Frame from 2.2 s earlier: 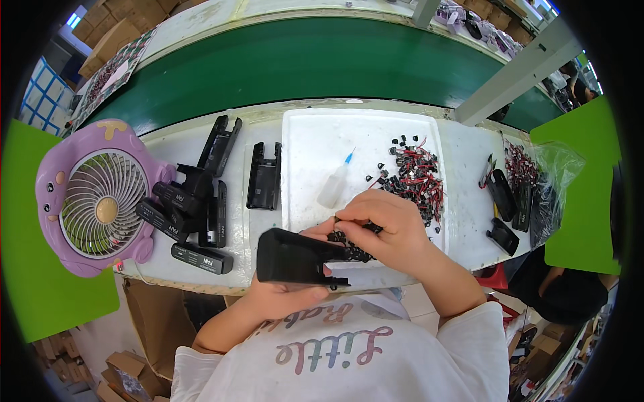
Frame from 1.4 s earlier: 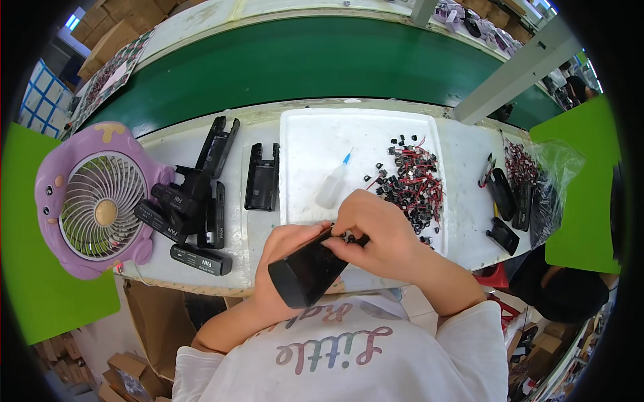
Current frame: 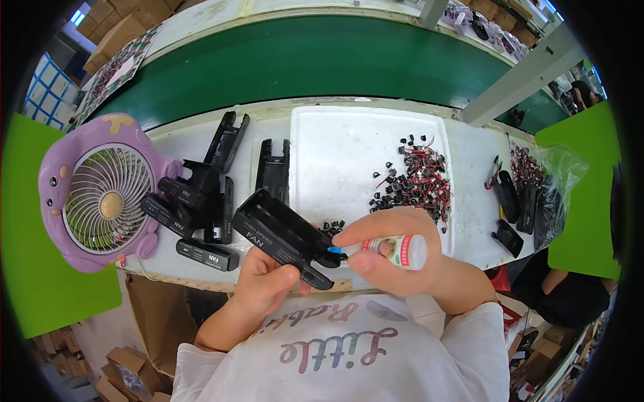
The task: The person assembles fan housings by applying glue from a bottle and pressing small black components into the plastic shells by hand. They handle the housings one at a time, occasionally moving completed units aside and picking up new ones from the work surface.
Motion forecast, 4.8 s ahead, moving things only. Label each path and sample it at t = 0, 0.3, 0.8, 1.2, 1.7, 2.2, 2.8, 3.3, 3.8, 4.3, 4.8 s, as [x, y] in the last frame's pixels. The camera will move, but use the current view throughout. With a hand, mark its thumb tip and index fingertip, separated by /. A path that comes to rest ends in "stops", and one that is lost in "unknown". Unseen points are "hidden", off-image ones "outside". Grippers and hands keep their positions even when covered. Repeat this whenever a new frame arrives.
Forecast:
black plastic fan housing: [285, 237] [285, 236] [284, 231] [282, 230] [279, 225] [285, 248] [299, 248] [318, 231] [315, 225] [317, 233] [314, 228]
glue bottle with blue tip: [389, 250] [385, 246] [403, 203] [378, 222] [371, 130] [353, 126] stops
small component with red and black wires: hidden hidden hidden hidden hidden hidden [369, 172] [330, 235] [350, 210] [344, 229] [332, 212]
left hand: [291, 270]/[307, 227] [292, 270]/[305, 225] [291, 266]/[306, 224] [290, 267]/[306, 225] [304, 257]/[290, 207] [315, 281]/[291, 207] [267, 238]/[299, 214] [320, 236]/[327, 228] [299, 228]/[307, 198] [298, 234]/[314, 205] [297, 225]/[312, 204]
right hand: [355, 260]/[341, 242] [349, 259]/[338, 241] [363, 207]/[353, 208] [342, 234]/[333, 230] [359, 134]/[354, 122] [394, 154]/[389, 150] [382, 184]/[379, 180] [336, 243]/[329, 231] [347, 219]/[347, 211] [340, 220]/[338, 211] [337, 220]/[332, 211]

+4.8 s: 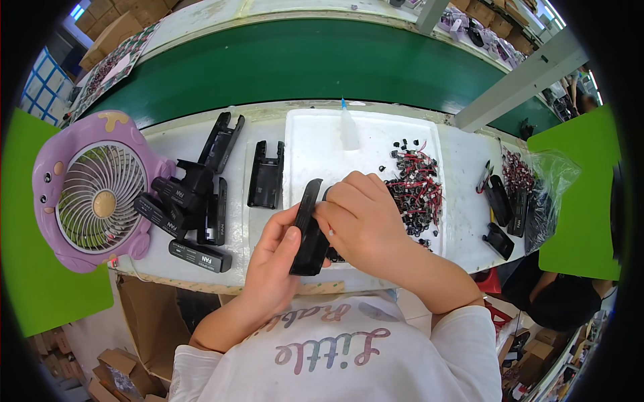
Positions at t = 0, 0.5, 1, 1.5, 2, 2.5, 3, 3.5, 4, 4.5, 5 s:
black plastic fan housing: [310, 229] [303, 217] [371, 85] [379, 76] stops
black plastic fan housing: [159, 215] [159, 215] [159, 215] [164, 211] [146, 229] [273, 245] [285, 243] [299, 252] [309, 256] stops
small component with red and black wires: [326, 214] [316, 199] [384, 80] hidden hidden hidden hidden hidden hidden hidden hidden
small black plastic cap: hidden hidden hidden hidden hidden hidden [336, 214] [330, 220] [322, 229] [312, 240] [315, 232]
left hand: [291, 226]/[306, 206] [280, 205]/[309, 194] [204, 244]/[184, 226] [172, 216]/[162, 214] [164, 223]/[132, 228] [258, 232]/[284, 223] [253, 224]/[291, 217] [291, 258]/[293, 219] [308, 273]/[299, 227] [325, 283]/[299, 232] [325, 281]/[302, 234]
right hand: [330, 222]/[326, 213] [339, 247]/[329, 235] [386, 110]/[387, 101] [380, 113]/[377, 101] [350, 225]/[345, 219] [340, 213]/[344, 211] [341, 217]/[343, 213] [346, 212]/[348, 210] [344, 209]/[349, 208] [315, 250]/[318, 242] [317, 245]/[322, 233]

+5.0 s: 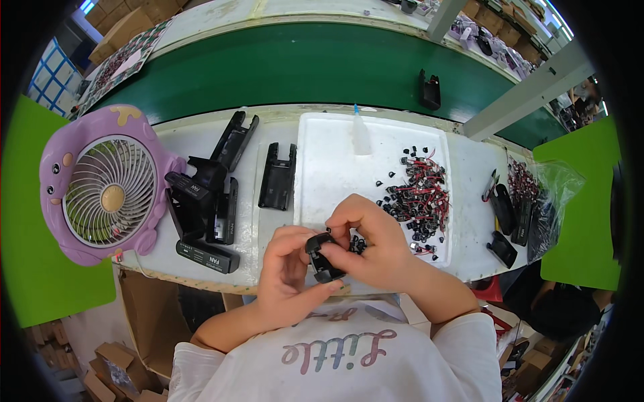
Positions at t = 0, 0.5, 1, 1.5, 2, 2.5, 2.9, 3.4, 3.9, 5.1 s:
black plastic fan housing: [324, 257] [302, 253] [296, 254] [304, 257] [293, 258] [268, 255] [279, 251] [279, 240] [282, 239] [290, 248]
glue bottle with blue tip: [360, 135] [361, 137] [385, 213] [371, 237] [370, 134] stops
small black plastic cap: hidden hidden hidden hidden hidden hidden [329, 225] [326, 228] [332, 231] [330, 243]
left hand: [334, 283]/[315, 236] [298, 262]/[300, 220] [289, 261]/[300, 217] [296, 268]/[306, 219] [260, 248]/[270, 208] [266, 329]/[262, 202] [293, 278]/[306, 224] [265, 245]/[308, 219] [256, 233]/[311, 219] [312, 274]/[314, 222]
right hand: [328, 247]/[334, 236] [369, 142]/[356, 133] [348, 217]/[350, 205] [336, 245]/[333, 228] [370, 137]/[366, 118] [340, 228]/[339, 222] [337, 227]/[337, 225] [336, 234]/[333, 222] [341, 240]/[339, 228] [344, 245]/[343, 236]

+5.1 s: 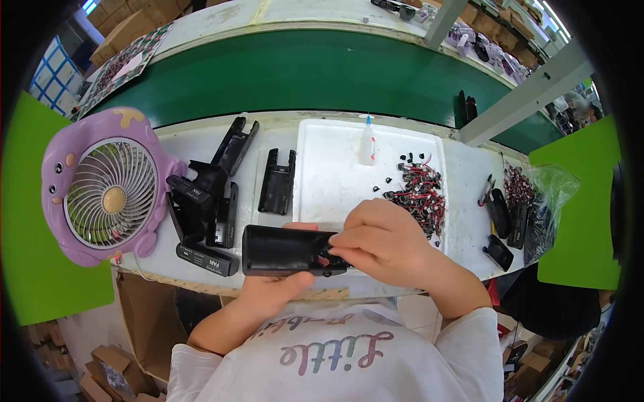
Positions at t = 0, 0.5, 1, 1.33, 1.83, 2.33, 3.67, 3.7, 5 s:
black plastic fan housing: [289, 251] [301, 266] [282, 231] [280, 236] [283, 237] [281, 235] [316, 241] [316, 241] [309, 231]
glue bottle with blue tip: [367, 145] [367, 145] [370, 148] [391, 178] [369, 238] [384, 164] [357, 162] stops
small component with red and black wires: hidden hidden hidden hidden hidden hidden [330, 217] [330, 217] [321, 206]
small black plastic cap: [328, 246] [333, 232] hidden hidden hidden hidden hidden hidden hidden
left hand: [311, 277]/[312, 226] [334, 279]/[321, 226] [282, 238]/[299, 214] [273, 240]/[299, 216] [273, 247]/[303, 218] [273, 247]/[298, 217] [295, 244]/[306, 208] [296, 245]/[307, 208] [286, 223]/[305, 197]
right hand: [342, 249]/[341, 239] [335, 241]/[344, 236] [383, 154]/[370, 143] [351, 182]/[365, 179] [328, 257]/[330, 247] [350, 171]/[356, 164] [338, 221]/[339, 214] [338, 222]/[340, 215] [337, 217]/[328, 194]

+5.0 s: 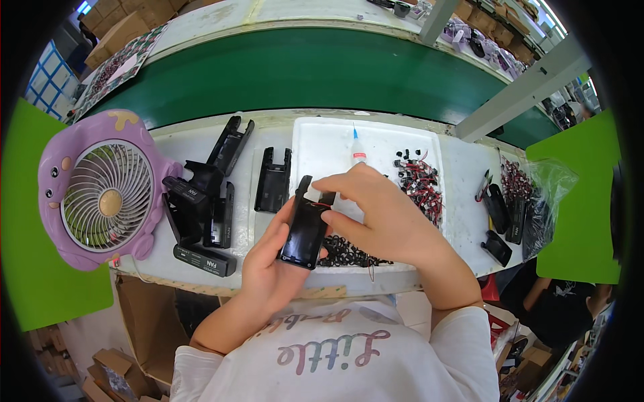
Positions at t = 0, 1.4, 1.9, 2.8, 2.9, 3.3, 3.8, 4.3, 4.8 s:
black plastic fan housing: [306, 229] [316, 226] [306, 200] [370, 97] stops
black plastic fan housing: [204, 259] [204, 259] [204, 259] [212, 265] [215, 267] [233, 267] [298, 256] [257, 229] [278, 239]
small component with red and black wires: [318, 204] [326, 203] [319, 182] hidden hidden hidden hidden hidden hidden
left hand: [283, 222]/[301, 195] [290, 223]/[305, 194] [293, 227]/[284, 188] [196, 263]/[182, 254] [203, 267]/[185, 254] [223, 281]/[212, 268] [274, 268]/[277, 252] [249, 257]/[273, 229] [288, 267]/[288, 225]
right hand: [334, 215]/[324, 192] [332, 212]/[328, 199] [330, 252]/[327, 241] [366, 214]/[361, 205] [373, 258]/[367, 254] [375, 253]/[375, 249] [313, 251]/[302, 213] [321, 230]/[320, 218] [324, 241]/[323, 233]

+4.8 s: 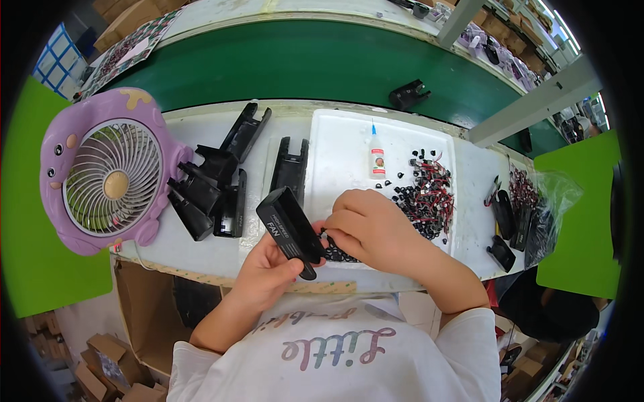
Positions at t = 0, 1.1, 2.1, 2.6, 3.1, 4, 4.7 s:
black plastic fan housing: [291, 230] [292, 221] [307, 232] [302, 225] [301, 226] [290, 231] [280, 238]
glue bottle with blue tip: [376, 158] [376, 158] [376, 158] [388, 157] [394, 238] [377, 130] [348, 133]
small black plastic cap: [323, 231] [333, 235] [337, 236] hidden hidden hidden hidden
left hand: [301, 260]/[302, 217] [303, 258]/[319, 219] [329, 272]/[318, 225] [301, 248]/[315, 226] [298, 253]/[313, 230] [312, 257]/[303, 219] [257, 242]/[264, 213]
right hand: [338, 235]/[337, 227] [345, 240]/[343, 231] [341, 243]/[346, 237] [385, 168]/[380, 155] [349, 256]/[351, 242] [382, 133]/[372, 118] [349, 226]/[341, 221]

